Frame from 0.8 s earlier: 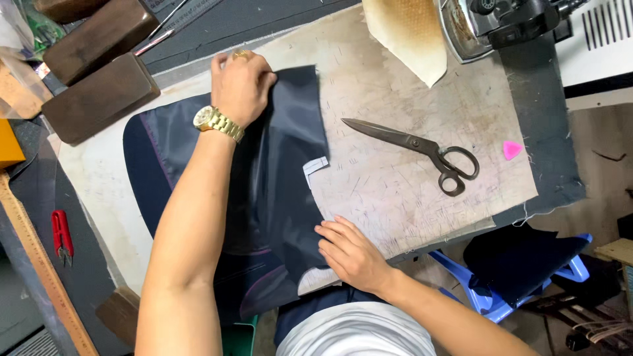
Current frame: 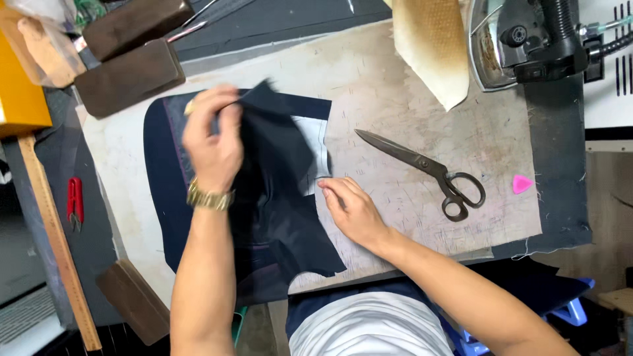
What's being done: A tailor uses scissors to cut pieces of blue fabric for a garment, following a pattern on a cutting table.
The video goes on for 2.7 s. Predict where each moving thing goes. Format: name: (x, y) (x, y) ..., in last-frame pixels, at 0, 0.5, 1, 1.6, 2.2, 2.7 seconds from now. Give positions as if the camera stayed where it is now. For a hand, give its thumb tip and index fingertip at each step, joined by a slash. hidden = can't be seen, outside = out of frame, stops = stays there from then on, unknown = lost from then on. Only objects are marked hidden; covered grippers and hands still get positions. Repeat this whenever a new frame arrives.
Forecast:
large metal tailor's scissors: (425, 165) (425, 165) (425, 165) (423, 170) (427, 225) (393, 354)
navy garment panel with satin lining: (252, 193) (244, 196) (233, 168) (242, 200) (245, 220) (244, 231)
left hand: (238, 102)/(241, 102) (256, 117)/(258, 116) (291, 188)/(294, 176) (326, 294)/(331, 282) (329, 294)/(333, 284) (317, 286)/(317, 281)
right hand: (321, 190)/(314, 181) (311, 91)/(306, 70) (310, 267)/(308, 260) (444, 205)/(445, 197) (430, 270)/(438, 247) outside

